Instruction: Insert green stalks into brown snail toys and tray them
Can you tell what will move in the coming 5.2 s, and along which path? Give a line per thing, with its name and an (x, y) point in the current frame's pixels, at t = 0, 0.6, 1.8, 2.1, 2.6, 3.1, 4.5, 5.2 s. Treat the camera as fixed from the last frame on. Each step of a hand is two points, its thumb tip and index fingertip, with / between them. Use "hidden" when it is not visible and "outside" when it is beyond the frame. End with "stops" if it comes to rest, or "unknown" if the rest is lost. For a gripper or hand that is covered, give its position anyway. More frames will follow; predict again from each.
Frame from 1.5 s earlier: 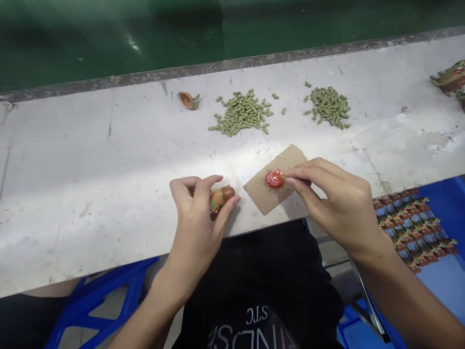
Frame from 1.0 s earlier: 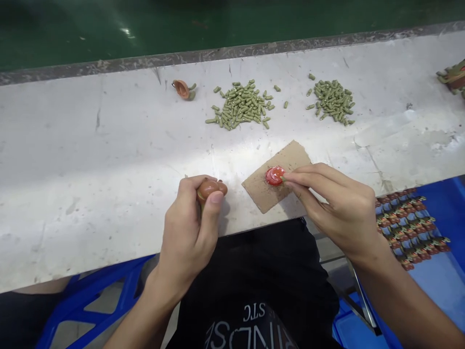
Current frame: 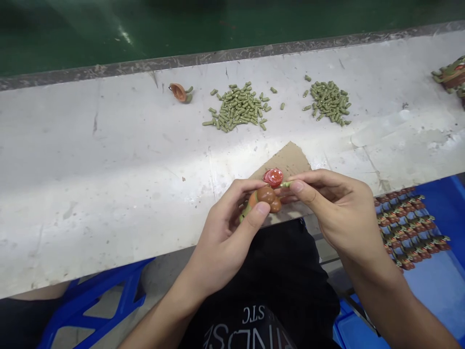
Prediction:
brown snail toy: (263, 201) (269, 204) (238, 197) (236, 195) (249, 196) (247, 199) (251, 200) (264, 207)
small green stalk: (286, 184) (284, 189) (244, 179) (243, 177) (262, 174) (255, 175) (251, 180) (268, 189)
small green stalk: hidden hidden hidden (314, 125) (300, 154) (278, 199) (289, 179) (287, 198)
left hand: (270, 201)/(271, 192) (278, 202)/(283, 196) (234, 184)/(244, 192) (244, 186)/(243, 196) (282, 196)/(262, 193) (279, 195)/(258, 191) (266, 200)/(265, 199) (283, 213)/(280, 202)
right hand: (285, 178)/(288, 181) (283, 186)/(285, 187) (323, 118)/(309, 118) (317, 129)/(311, 133) (272, 205)/(272, 205) (273, 206)/(277, 202) (286, 177)/(291, 180) (287, 199)/(287, 197)

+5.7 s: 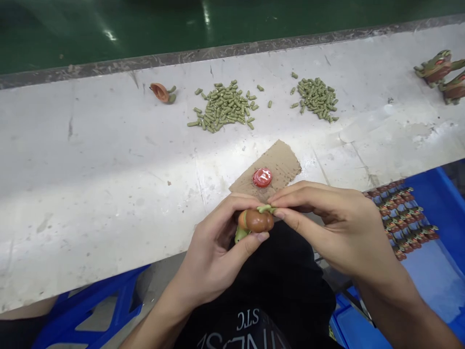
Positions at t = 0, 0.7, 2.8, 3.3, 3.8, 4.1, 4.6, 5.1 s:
brown snail toy: (254, 222) (351, 246) hidden hidden hidden hidden hidden hidden
brown snail toy: hidden hidden hidden hidden (48, 197) (231, 237) (249, 233) (239, 231)
small green stalk: hidden hidden hidden hidden hidden (274, 203) (277, 225) (274, 225)
left hand: (268, 230)/(269, 214) (317, 254)/(306, 244) (105, 207)/(109, 204) outside (56, 191)/(69, 195) (257, 237)/(248, 223) (275, 229)/(275, 233) (273, 226)/(266, 227)
right hand: (276, 209)/(270, 215) (314, 258)/(298, 240) (249, 138)/(258, 143) unknown

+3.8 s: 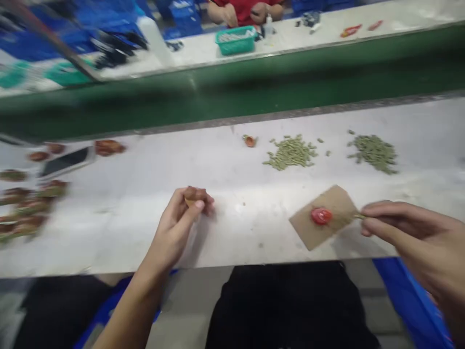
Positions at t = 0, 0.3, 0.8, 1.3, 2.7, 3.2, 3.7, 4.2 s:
brown snail toy: (195, 198) (309, 256) (325, 257) (318, 253) (325, 256) (325, 254) (328, 244) (329, 245)
small green stalk: hidden (353, 237) (354, 256) (352, 256) (341, 215) (338, 216) (352, 230) (347, 235)
left hand: (201, 195)/(200, 198) (333, 262)/(324, 248) (350, 261)/(351, 263) (348, 257)/(344, 256) (339, 257)/(338, 253) (339, 254)/(338, 252) (336, 240)/(341, 238) (338, 244)/(341, 240)

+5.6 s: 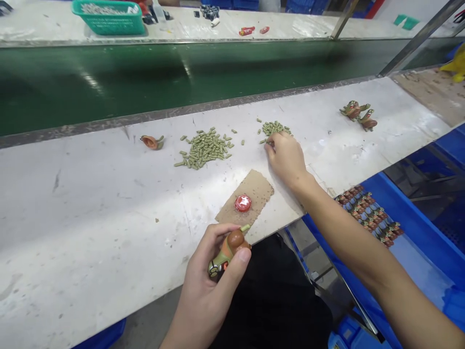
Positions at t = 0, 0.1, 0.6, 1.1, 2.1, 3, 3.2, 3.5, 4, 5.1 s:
brown snail toy: (230, 250) (230, 248) (226, 232) (231, 234) (216, 235) (217, 234) (217, 234) (216, 233) (230, 235) (246, 257)
small green stalk: (246, 229) (244, 226) (232, 208) (239, 212) (223, 213) (223, 211) (224, 212) (216, 212) (234, 216) hidden
small green stalk: hidden hidden (260, 206) (253, 229) (249, 207) (250, 204) (250, 209) (249, 207) (249, 222) (258, 238)
left hand: (242, 242)/(238, 235) (245, 242)/(239, 234) (249, 229)/(236, 222) (249, 232)/(240, 224) (233, 232)/(226, 226) (230, 231)/(228, 222) (229, 232)/(227, 224) (229, 232)/(226, 229) (248, 235)/(243, 225) (257, 256)/(260, 243)
right hand: (270, 145)/(264, 145) (271, 146)/(263, 145) (255, 208)/(255, 205) (251, 230)/(250, 228) (259, 209)/(244, 212) (254, 205)/(249, 205) (255, 206)/(246, 208) (258, 207)/(247, 210) (251, 219)/(249, 218) (262, 240)/(261, 246)

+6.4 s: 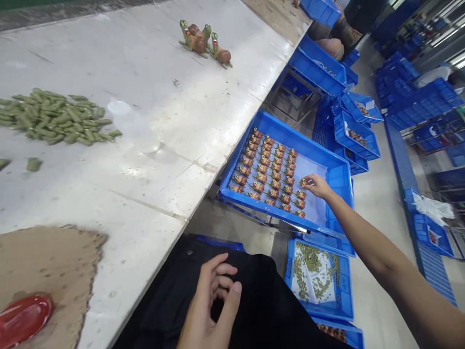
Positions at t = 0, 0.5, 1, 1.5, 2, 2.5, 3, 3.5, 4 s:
brown snail toy: (306, 182) (302, 191) stops
left hand: (234, 274)/(227, 256) (232, 277)/(227, 261) outside unknown
right hand: (297, 183)/(299, 181) (289, 180)/(292, 177) (117, 244)/(90, 262) outside outside unknown

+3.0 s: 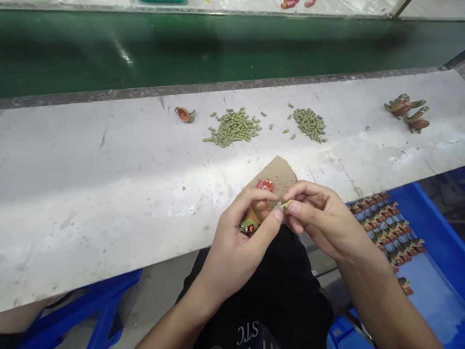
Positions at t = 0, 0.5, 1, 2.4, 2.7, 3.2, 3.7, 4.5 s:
brown snail toy: (256, 215) (250, 216) (251, 226) (252, 221) (252, 221) (252, 222) (258, 217) (266, 220)
small green stalk: (284, 206) (277, 205) (278, 219) (273, 191) (273, 191) (275, 187) (278, 197) (277, 204)
left hand: (277, 209)/(279, 205) (269, 209)/(271, 215) (272, 220)/(274, 229) (262, 217)/(264, 216) (263, 216)/(264, 217) (263, 216)/(264, 217) (270, 213)/(271, 206) (277, 219)/(280, 210)
right hand: (281, 210)/(285, 203) (289, 212)/(286, 196) (272, 223)/(276, 217) (280, 193)/(268, 191) (280, 195)/(268, 191) (275, 185)/(277, 187) (278, 193)/(280, 197) (275, 204)/(277, 204)

